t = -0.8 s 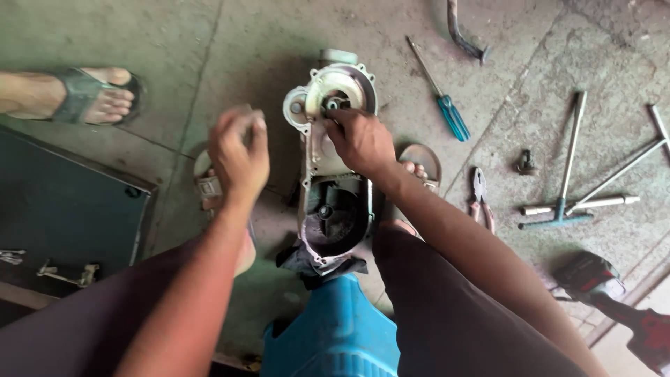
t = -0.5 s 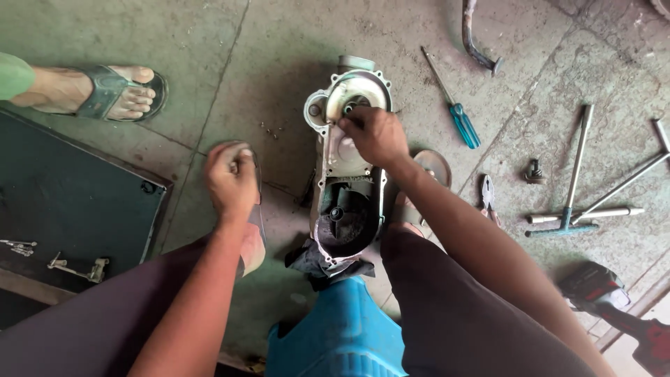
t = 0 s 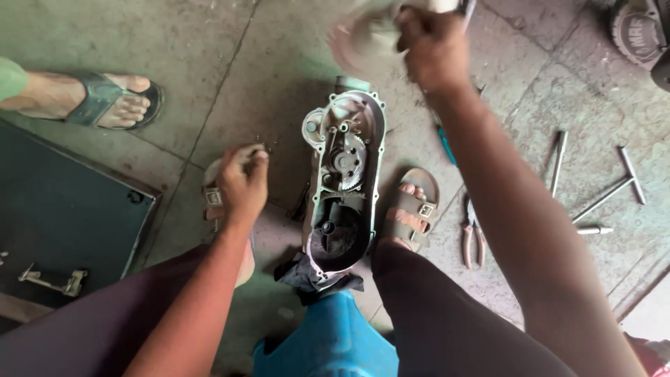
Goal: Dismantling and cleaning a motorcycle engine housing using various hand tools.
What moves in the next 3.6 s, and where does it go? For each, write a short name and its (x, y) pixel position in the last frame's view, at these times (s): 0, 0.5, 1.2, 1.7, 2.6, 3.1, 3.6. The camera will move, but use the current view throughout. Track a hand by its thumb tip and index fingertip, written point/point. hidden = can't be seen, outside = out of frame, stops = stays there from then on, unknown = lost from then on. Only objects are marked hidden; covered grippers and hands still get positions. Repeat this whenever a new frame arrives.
cast aluminium engine housing: (343, 183) (339, 187) (348, 181) (364, 133) (181, 150) (2, 167) (30, 141)
metal inner cover plate: (372, 37) hidden hidden hidden outside stops
bunch of small screws: (272, 145) (272, 145) (272, 145) (272, 145) (272, 145) (288, 154) (263, 125)
left hand: (259, 154)/(258, 148) (329, 185)/(316, 165) (370, 200)/(329, 139) (352, 185)/(353, 110) unknown
right hand: (405, 14)/(397, 27) (391, 165)/(387, 161) (402, 183)/(390, 176) (439, 176)/(431, 168) (397, 170)/(393, 155) (290, 168)/(295, 151) (255, 129)/(253, 116)

